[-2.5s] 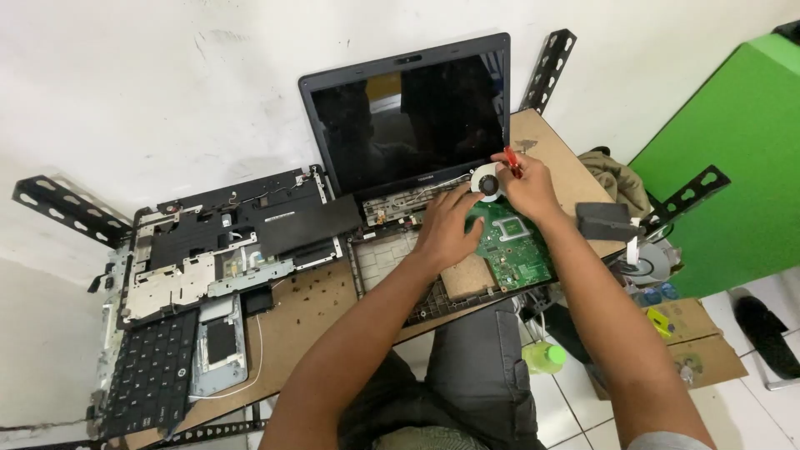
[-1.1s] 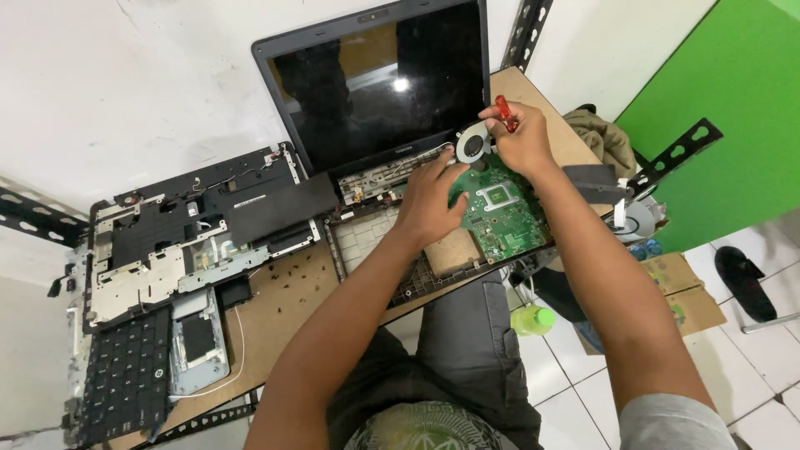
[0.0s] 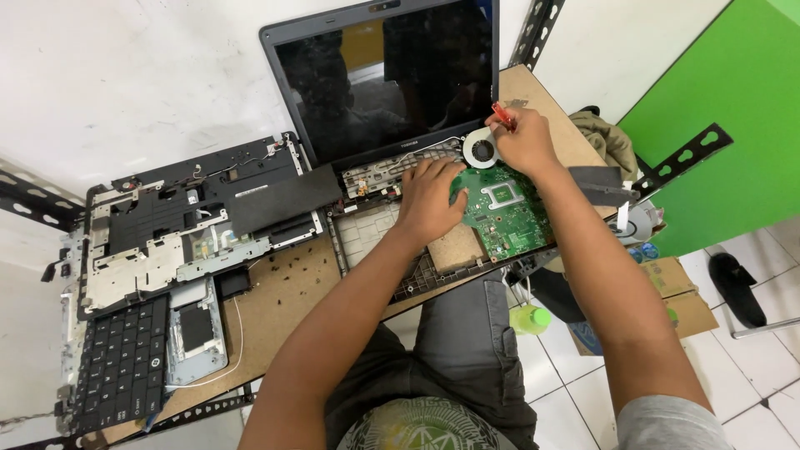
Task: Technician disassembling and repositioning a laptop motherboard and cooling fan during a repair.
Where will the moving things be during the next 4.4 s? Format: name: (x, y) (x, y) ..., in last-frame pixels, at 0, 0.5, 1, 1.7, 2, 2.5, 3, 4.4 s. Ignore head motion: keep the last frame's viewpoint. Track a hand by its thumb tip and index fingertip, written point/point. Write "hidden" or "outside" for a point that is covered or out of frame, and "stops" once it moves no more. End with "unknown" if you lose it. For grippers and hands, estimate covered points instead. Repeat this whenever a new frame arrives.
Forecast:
silver laptop cooling fan: (481, 149) (481, 152) (487, 154) (487, 156) (487, 159) (480, 159) (481, 170) (472, 156)
red-handled screwdriver: (504, 117) (498, 120) (506, 117) (504, 120) (502, 122) (491, 131) (489, 128) (507, 114)
left hand: (464, 188)/(463, 167) (464, 188)/(458, 168) (462, 188)/(456, 165) (464, 190)/(462, 166) (465, 191)/(462, 167) (468, 191)/(462, 167) (452, 180)/(460, 171) (460, 170)/(455, 148)
right hand: (494, 125)/(487, 124) (494, 130)/(489, 130) (496, 129)/(493, 129) (499, 133)/(496, 136) (497, 135)/(496, 138) (487, 147)/(489, 145) (483, 151)/(480, 147) (488, 131)/(488, 128)

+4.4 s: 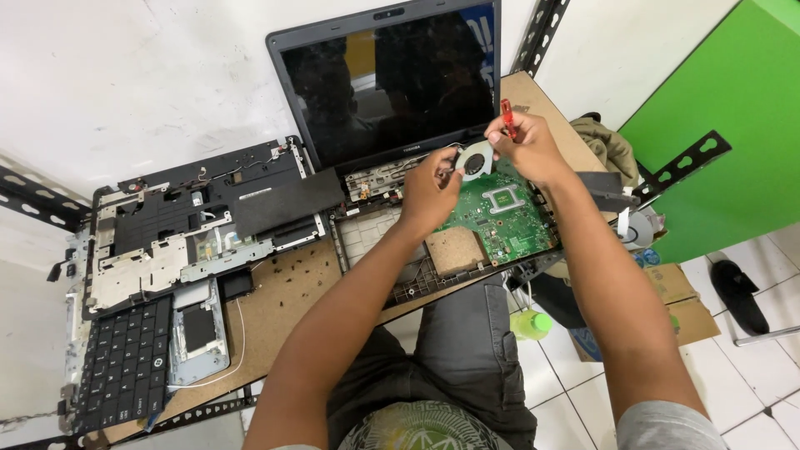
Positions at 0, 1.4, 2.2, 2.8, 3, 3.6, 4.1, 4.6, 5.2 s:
silver laptop cooling fan: (474, 161) (453, 150) (457, 151) stops
red-handled screwdriver: (509, 120) hidden (535, 138) (535, 138) (535, 138) (535, 138) (535, 138) hidden hidden
left hand: (462, 175)/(456, 153) (433, 158)/(430, 149) (438, 159)/(434, 148) (442, 164)/(439, 156) stops
right hand: (490, 136)/(490, 133) (482, 165)/(488, 166) (482, 173)/(488, 173) (487, 166)/(494, 170) (483, 171)/(492, 172) (478, 169)/(493, 175) (473, 171)/(497, 178) (479, 163)/(490, 163) (488, 166)/(507, 153)

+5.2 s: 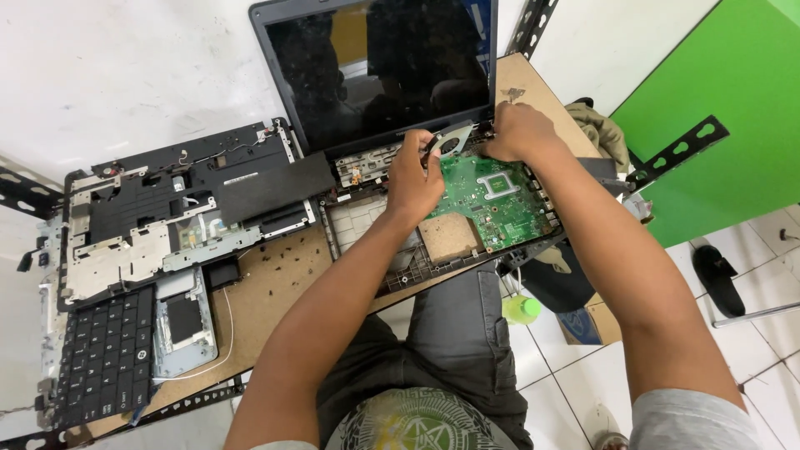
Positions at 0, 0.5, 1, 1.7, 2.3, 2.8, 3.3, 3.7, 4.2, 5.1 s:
silver laptop cooling fan: (450, 140) (451, 142) (449, 139) (531, 110) (535, 118) (533, 119) (534, 118) (541, 119) (528, 142) (530, 144)
left hand: (434, 148)/(432, 138) (435, 150)/(433, 139) (434, 148)/(431, 136) (471, 175)/(466, 159) (505, 163)/(482, 150) (513, 165)/(484, 149) (512, 164)/(484, 148) (506, 161)/(484, 149) (508, 159)/(485, 151) (501, 159)/(484, 153)
right hand: (482, 150)/(501, 138) (487, 135)/(492, 133) (492, 140)/(499, 140) (535, 105)/(538, 106) (543, 115)/(549, 115) (541, 114)/(547, 116) (543, 111)/(548, 113) (541, 124)/(561, 126) (518, 148)/(513, 132) (519, 152)/(514, 139)

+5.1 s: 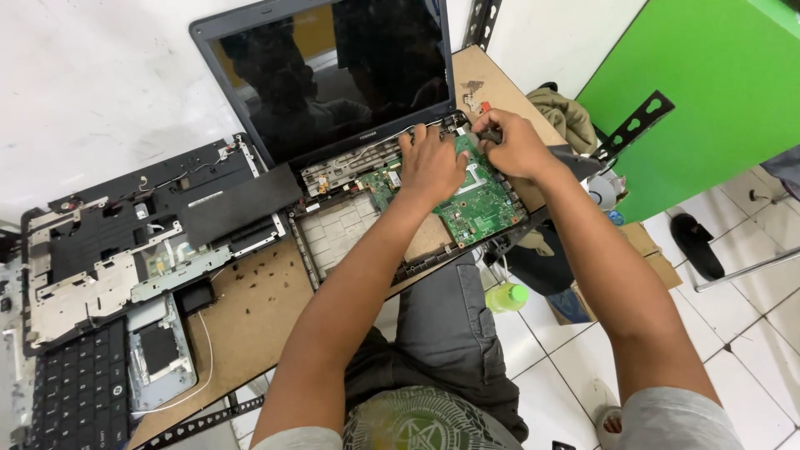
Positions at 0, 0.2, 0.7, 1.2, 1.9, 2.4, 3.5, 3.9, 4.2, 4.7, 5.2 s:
silver laptop cooling fan: (491, 135) (493, 135) (494, 136) (490, 138) (541, 208) (535, 204) hidden hidden hidden hidden hidden
left hand: (464, 152)/(448, 147) (468, 151)/(449, 151) (468, 149)/(448, 149) (470, 150)/(447, 145) (462, 144)/(451, 165) (460, 145)/(447, 161) stops
right hand: (481, 144)/(475, 131) (483, 145)/(473, 133) (484, 146)/(474, 133) (486, 145)/(472, 132) (527, 207)/(522, 202) (528, 208)/(519, 206) (541, 216)/(532, 222) (547, 213)/(543, 214) (545, 213)/(539, 219) (527, 210)/(516, 201) (532, 210)/(523, 204)

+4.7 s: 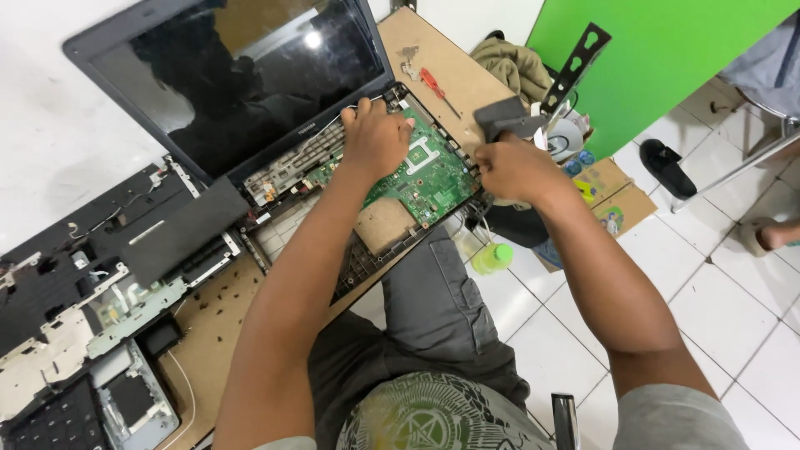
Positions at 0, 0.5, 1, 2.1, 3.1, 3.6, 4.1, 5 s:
silver laptop cooling fan: hidden hidden hidden hidden (476, 91) (453, 98) (437, 88) (409, 70)
green laptop motherboard: (418, 171) (418, 171) (416, 170) (413, 170) (409, 158) (405, 161) (409, 173) (408, 181)
left hand: (408, 123)/(395, 140) (406, 124)/(394, 140) (400, 128)/(392, 132) (397, 124)/(393, 133) (389, 110)/(380, 131) (389, 108)/(372, 129) (399, 122)/(372, 137) (399, 129)/(372, 149)
right hand: (484, 174)/(474, 166) (491, 173)/(481, 168) (441, 132)/(449, 133) (438, 128)/(451, 127) (462, 110)/(440, 74) (447, 111)/(426, 75) (421, 70)/(427, 66) (419, 46)/(431, 41)

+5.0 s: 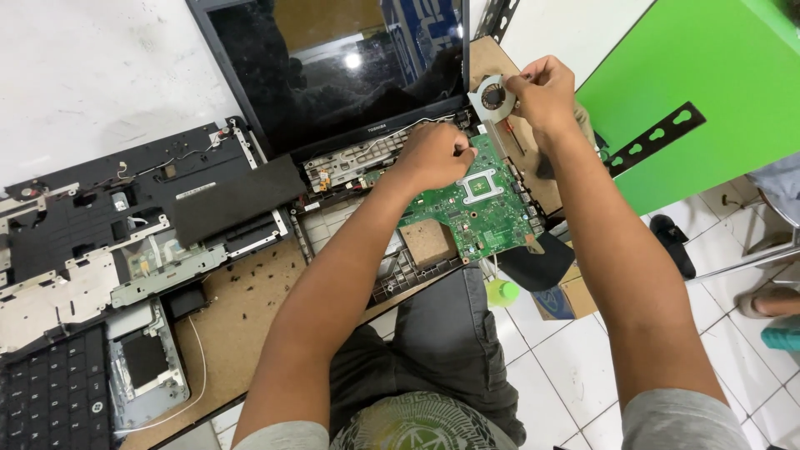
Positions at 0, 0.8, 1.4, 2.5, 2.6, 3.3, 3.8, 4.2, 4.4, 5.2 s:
silver laptop cooling fan: (494, 98) (490, 104) (479, 110) (470, 108) (473, 106) (468, 114) (467, 112) (466, 113) (461, 110) (462, 107)
left hand: (474, 151)/(447, 165) (478, 162)/(451, 171) (462, 142)/(463, 153) (472, 126)/(460, 115) (476, 126)/(464, 118) (471, 141)/(453, 73) (470, 139)/(455, 75) (470, 140)/(457, 81) (467, 136)/(452, 80) (453, 135)/(456, 76)
right hand: (509, 78)/(525, 77) (504, 92)/(528, 86) (495, 95)/(509, 80) (492, 103)/(490, 86) (497, 104)/(490, 85) (495, 104)/(482, 86) (492, 104)/(480, 83) (491, 104)/(480, 83) (499, 92)/(482, 89) (485, 115)/(482, 91)

